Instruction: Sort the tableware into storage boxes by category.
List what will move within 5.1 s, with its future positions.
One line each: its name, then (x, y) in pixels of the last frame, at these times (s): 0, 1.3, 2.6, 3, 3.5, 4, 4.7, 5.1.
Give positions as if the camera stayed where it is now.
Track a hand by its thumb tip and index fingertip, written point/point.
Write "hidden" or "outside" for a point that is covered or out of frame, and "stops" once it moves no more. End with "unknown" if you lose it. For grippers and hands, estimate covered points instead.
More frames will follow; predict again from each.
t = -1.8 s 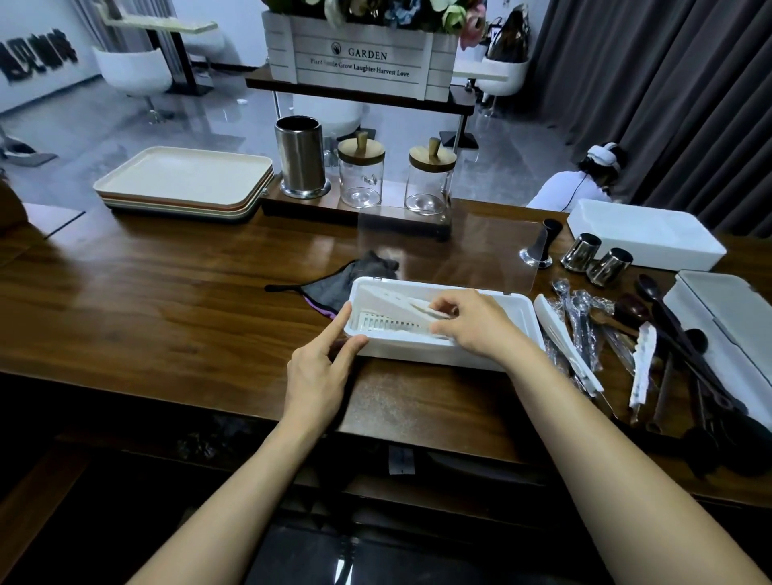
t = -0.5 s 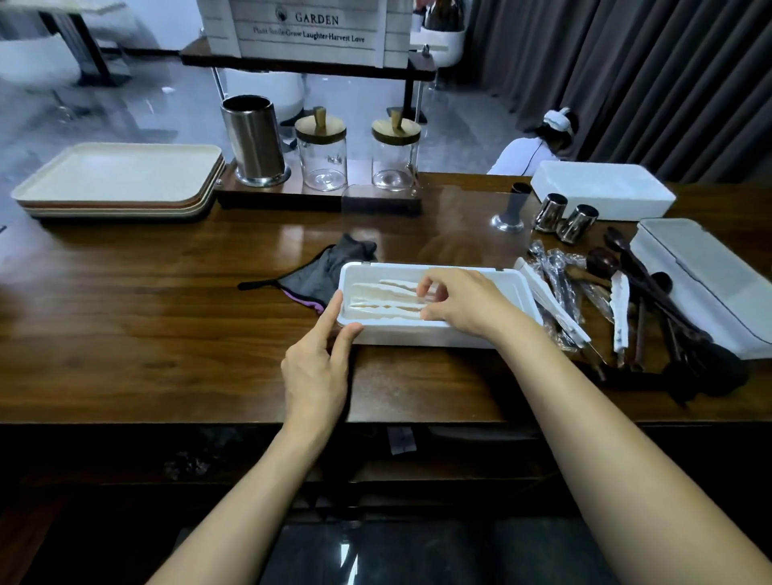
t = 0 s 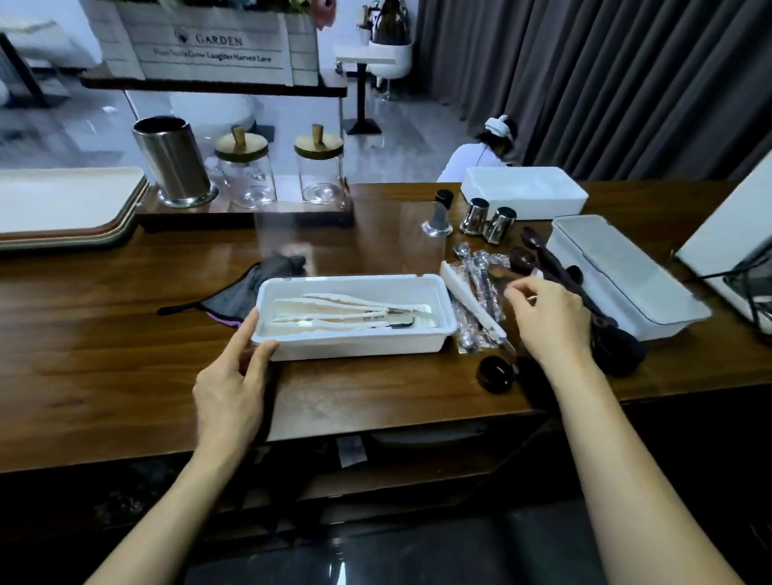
white tongs: (480, 308) (502, 284) (335, 301) (346, 301) (344, 298) (337, 308) (337, 308) hidden
left hand: (270, 340)/(252, 308) (271, 341)/(256, 306) (273, 342)/(255, 308) (273, 343)/(256, 310) (274, 343)/(256, 310) (273, 343)/(256, 309) (273, 341)/(250, 308) (275, 315)/(265, 284)
right hand: (510, 286)/(511, 286) (497, 297)/(502, 268) (381, 323)/(360, 300) (378, 327)/(370, 290) (363, 307)/(364, 280) (360, 229)/(355, 197) (370, 292)/(359, 282) (369, 326)/(361, 306)

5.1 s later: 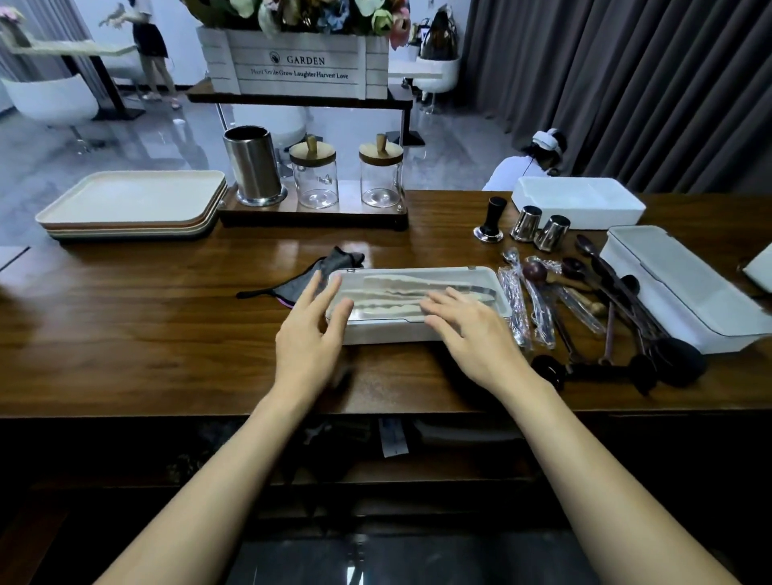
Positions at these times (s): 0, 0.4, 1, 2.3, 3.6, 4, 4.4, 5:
white storage box with clear hinged lid: (416, 304) (416, 303) (413, 301) (479, 161) (468, 195) stops
left hand: (348, 299)/(338, 273) (364, 303)/(359, 275) (361, 296)/(350, 274) (463, 152)/(442, 140) (456, 188)/(448, 178) (493, 182)/(480, 167) (549, 230)/(543, 210) (552, 283)/(544, 259)
right hand: (429, 316)/(421, 299) (431, 322)/(421, 301) (469, 299)/(487, 277) (518, 163)/(532, 149) (495, 181)/(499, 175) (522, 183)/(525, 168) (599, 233)/(612, 215) (642, 286)/(662, 264)

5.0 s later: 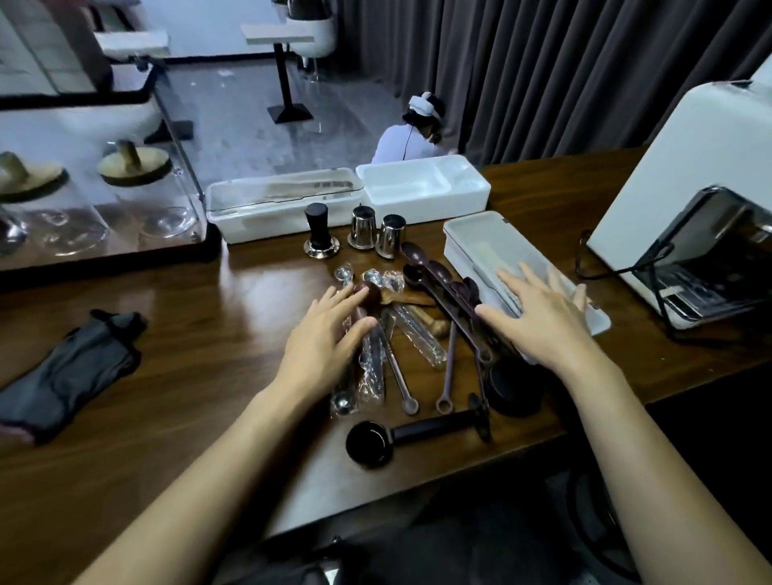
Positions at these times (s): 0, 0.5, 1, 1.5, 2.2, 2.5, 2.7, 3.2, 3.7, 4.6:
white storage box with clear hinged lid: (516, 270) (479, 264) (482, 268) (494, 280) (494, 280) (494, 280) (494, 280) (494, 280) (494, 280) (485, 273)
plastic-wrapped metal spoon: hidden hidden hidden hidden hidden hidden hidden hidden (296, 309) (210, 320)
plastic-wrapped metal spoon: (344, 380) (344, 380) (344, 380) (344, 380) (339, 352) (339, 352) (339, 353) (339, 354) (295, 368) (196, 386)
bunch of dark long-handled spoons: (449, 314) (449, 314) (449, 314) (420, 306) (427, 296) (430, 293) (428, 293) (430, 293) (423, 294) (435, 310)
left hand: (373, 316)/(367, 283) (348, 342)/(340, 308) (375, 349)/(375, 319) (378, 348)/(377, 312) (389, 340)/(403, 309) (399, 333)/(408, 310) (397, 334)/(399, 319) (402, 332)/(399, 307) (336, 340)/(336, 324) (257, 356)/(260, 315)
right hand: (474, 300)/(497, 264) (454, 294)/(460, 261) (459, 288)/(456, 261) (398, 356)/(384, 332) (417, 346)/(413, 311) (429, 340)/(416, 313) (422, 342)/(407, 312) (428, 331)/(410, 305) (426, 321)/(402, 302) (482, 282)/(483, 258)

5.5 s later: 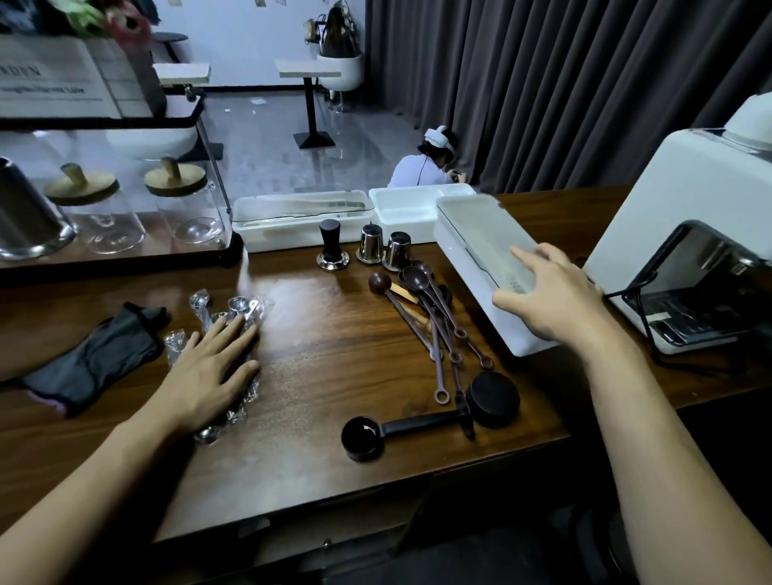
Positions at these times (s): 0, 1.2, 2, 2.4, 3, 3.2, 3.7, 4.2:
white storage box with clear hinged lid: (501, 268) (263, 312) (254, 313) (279, 311) (291, 311) (289, 311) (276, 317) (276, 318)
plastic-wrapped metal spoon: (210, 323) (185, 331) stops
plastic-wrapped metal spoon: (193, 387) (159, 394) stops
left hand: (252, 360)/(253, 322) (253, 348)/(252, 297) (281, 335)/(281, 297) (283, 336)/(282, 295) (210, 337)/(208, 323) (214, 332)/(201, 311) (243, 336)/(230, 320) (208, 327)/(216, 318)
right hand: (497, 290)/(514, 244) (275, 313)/(296, 286) (336, 315)/(337, 265) (336, 351)/(361, 288) (342, 358)/(363, 291) (343, 352)/(364, 290) (337, 353)/(358, 294) (340, 353)/(358, 292)

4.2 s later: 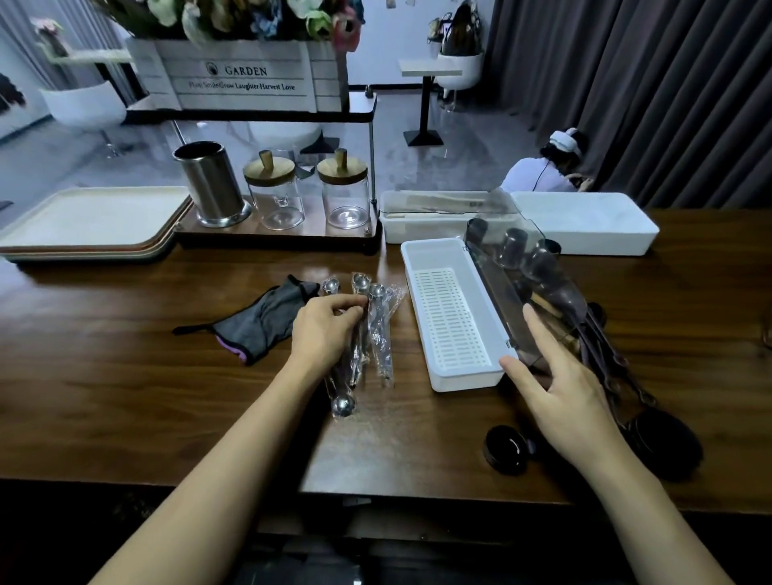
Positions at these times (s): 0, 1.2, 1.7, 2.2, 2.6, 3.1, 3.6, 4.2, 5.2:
plastic-wrapped metal spoon: (358, 323) (464, 317) stops
plastic-wrapped metal spoon: (381, 333) (381, 333) (385, 332) (377, 328) (359, 299) (442, 291) (446, 323) stops
plastic-wrapped metal spoon: hidden hidden hidden hidden (375, 324) hidden hidden (373, 327) (399, 282)
left hand: (359, 308)/(366, 300) (439, 262)/(447, 245) (385, 320)/(381, 292) (386, 315)/(375, 289) (354, 293)/(367, 282) (451, 277)/(440, 262) (459, 307)/(450, 296) (368, 321)/(369, 300) (403, 280)/(406, 272)

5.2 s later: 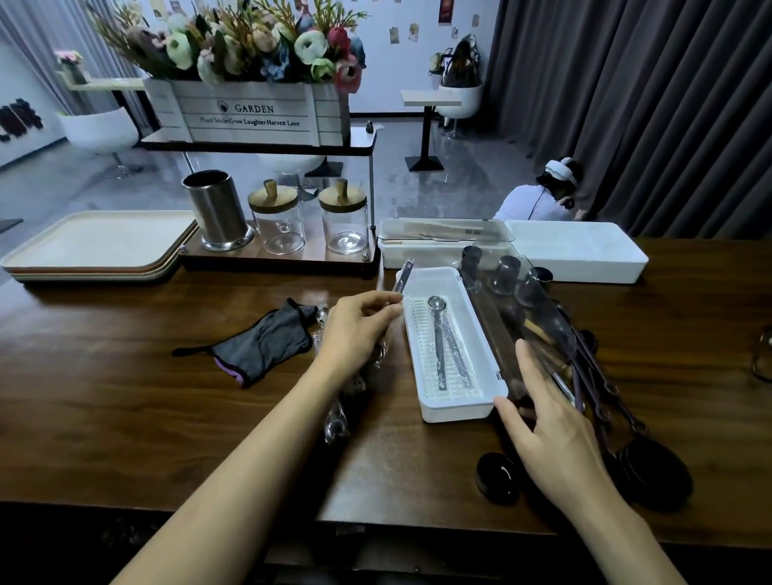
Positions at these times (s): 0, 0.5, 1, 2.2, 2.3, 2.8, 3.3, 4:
plastic-wrapped metal spoon: (393, 309) (433, 320) (443, 354) stops
plastic-wrapped metal spoon: (336, 337) (336, 337) (336, 337) (345, 344) (350, 343) (341, 322) (344, 320) (381, 314)
left hand: (398, 307)/(401, 298) (438, 314)/(440, 303) (445, 355)/(445, 330) (366, 357)/(352, 329) (369, 355)/(358, 328) (334, 341)/(341, 318) (334, 332)/(340, 308) (388, 324)/(390, 294)

